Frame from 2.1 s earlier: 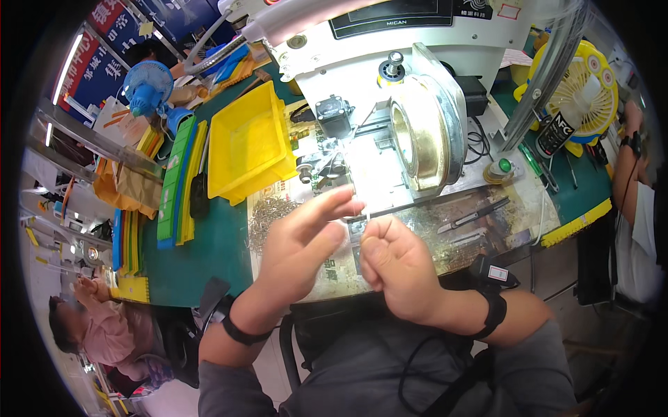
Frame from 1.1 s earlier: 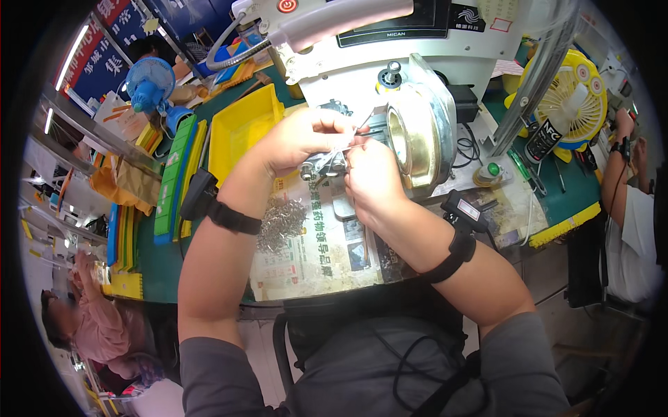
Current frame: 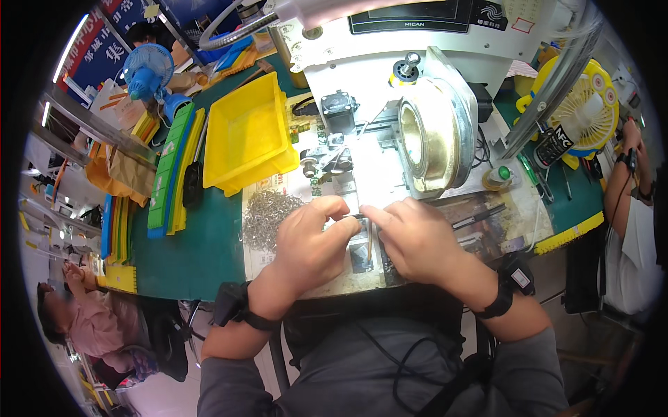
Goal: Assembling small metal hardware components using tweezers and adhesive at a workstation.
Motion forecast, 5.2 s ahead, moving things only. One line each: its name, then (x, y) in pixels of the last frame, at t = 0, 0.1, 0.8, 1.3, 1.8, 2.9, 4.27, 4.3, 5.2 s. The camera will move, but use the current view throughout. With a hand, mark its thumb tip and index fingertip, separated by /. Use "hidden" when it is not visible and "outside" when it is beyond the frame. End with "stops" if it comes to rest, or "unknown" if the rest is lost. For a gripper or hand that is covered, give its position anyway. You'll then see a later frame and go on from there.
thin wooden stick: (369, 238) (371, 232) (420, 203) (400, 216) (361, 239) stops
left hand: (347, 227)/(353, 223) (344, 232)/(353, 224) (348, 231)/(352, 228) (348, 233)/(352, 227) (346, 235)/(349, 230) (314, 207)/(318, 198) (269, 174)/(267, 175) (269, 174)/(268, 176) (288, 169)/(284, 168)
right hand: (384, 237)/(368, 213) (381, 243)/(363, 222) (440, 237)/(431, 217) (401, 244)/(396, 227) (479, 205)/(497, 160) (470, 197)/(490, 166) (464, 188)/(479, 163) (464, 188)/(480, 163) unknown

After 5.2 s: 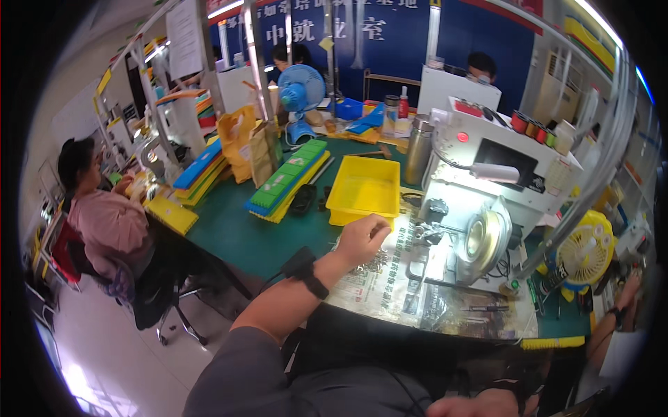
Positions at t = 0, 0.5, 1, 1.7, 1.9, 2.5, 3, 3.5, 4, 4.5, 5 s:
left hand: (386, 229)/(383, 227) (384, 226)/(381, 223) (379, 224)/(376, 222) (381, 225)/(378, 222) (375, 225)/(373, 223) (381, 226)/(378, 225) (383, 227)/(380, 226) (385, 230)/(381, 228) (379, 223)/(377, 222) (378, 226)/(375, 225) (396, 223)/(406, 216)

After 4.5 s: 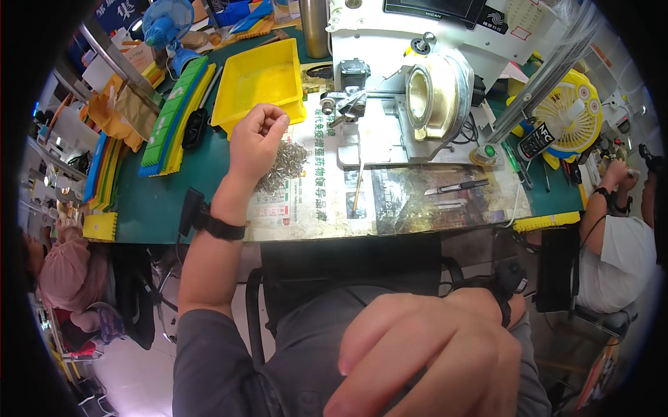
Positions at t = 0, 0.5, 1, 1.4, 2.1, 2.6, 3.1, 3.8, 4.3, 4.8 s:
slim black and silver utility knife: (456, 188) (447, 186) (427, 193) (377, 120) (367, 105) (408, 185) (450, 181) stops
small metal hook with clear line: hidden hidden hidden hidden hidden hidden hidden (376, 154) (384, 142) (374, 137)
left hand: (286, 119)/(283, 118) (300, 106)/(315, 92) (303, 86)/(309, 89) (339, 112)/(341, 118) (344, 135)/(343, 138) (254, 78)/(248, 72) (339, 131)/(319, 142) (360, 149)/(360, 141) (379, 146)/(374, 140) (364, 144)/(365, 138)
right hand: outside (453, 191)/(449, 177) (432, 199)/(435, 193) (380, 125)/(363, 148) (367, 122)/(361, 137) (410, 189)/(414, 185) (366, 104)/(362, 108) (387, 149)/(378, 155) (395, 150)/(397, 139) (387, 156)/(390, 138)

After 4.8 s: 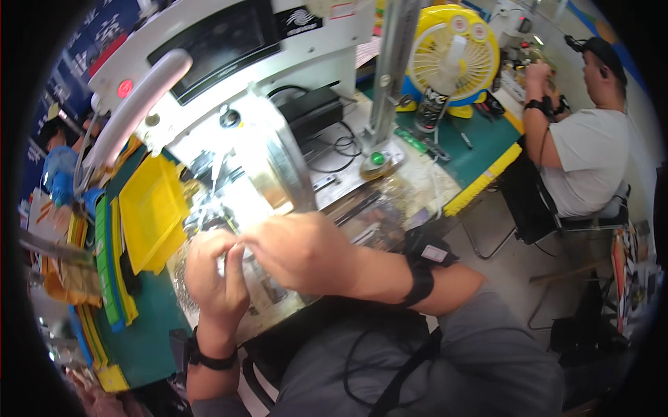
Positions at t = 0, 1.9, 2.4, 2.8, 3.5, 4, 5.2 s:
slim black and silver utility knife: (357, 211) (357, 211) (357, 211) (357, 211) (360, 212) (321, 216) (366, 212)
white glue bottle with nozzle: hidden (338, 174) (520, 51) hidden hidden hidden hidden
small metal hook with clear line: (241, 240) (258, 244) hidden hidden hidden (260, 244) hidden
left hand: (240, 247)/(236, 244) (259, 244)/(246, 242) (240, 251)/(236, 249) (241, 250)/(237, 249) (254, 247)/(245, 243) (262, 249)/(249, 243) (266, 250)/(256, 246)
right hand: (261, 252)/(251, 237) (341, 206)/(337, 141) (516, 46)/(513, 40) (472, 30)/(474, 30) (398, 196)/(397, 190) (363, 188)/(348, 185) (404, 169)/(393, 169)

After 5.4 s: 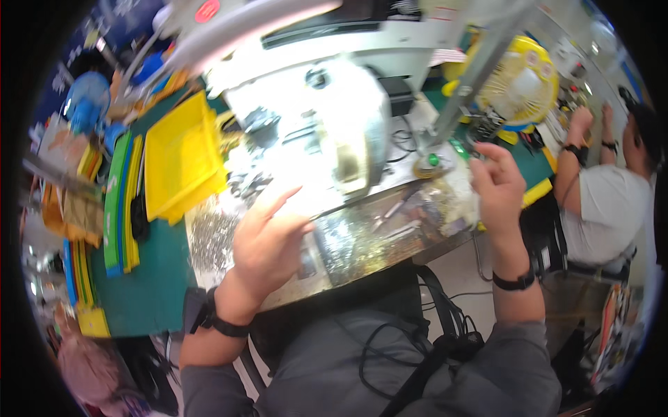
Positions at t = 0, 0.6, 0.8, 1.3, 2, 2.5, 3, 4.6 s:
small metal hook with clear line: hidden hidden (404, 220) (385, 217) (342, 210) hidden hidden hidden
left hand: (307, 222)/(304, 215) (388, 237)/(391, 215) (382, 232)/(385, 231) (333, 225)/(349, 235) (317, 232)/(322, 191) (274, 235)/(270, 238) (232, 221)/(229, 227) (307, 260)/(293, 257)
right hand: (463, 168)/(468, 149) (403, 230)/(409, 222) (420, 206)/(427, 196) (452, 181)/(456, 167) (362, 216)/(362, 206) (409, 175)/(414, 142) unknown

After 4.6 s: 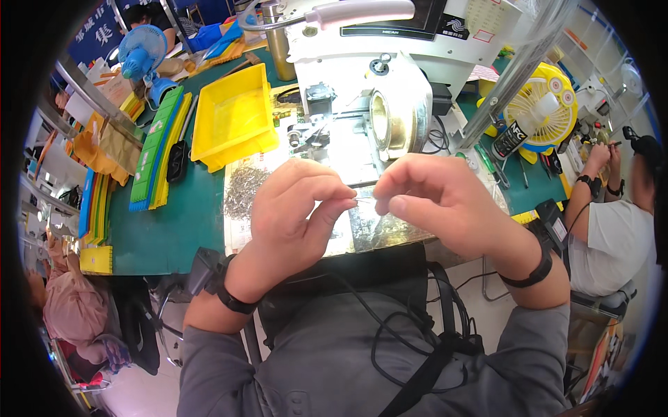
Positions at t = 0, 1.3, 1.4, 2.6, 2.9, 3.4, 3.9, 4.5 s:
left hand: (353, 201)/(344, 194) (464, 247)/(491, 220) stops
right hand: (398, 203)/(389, 197) (533, 217)/(531, 219) (533, 216)/(531, 219) (528, 221)/(531, 219) (526, 222)/(529, 223) (527, 217)/(519, 219) (522, 212)/(516, 218) (532, 223)/(526, 223)

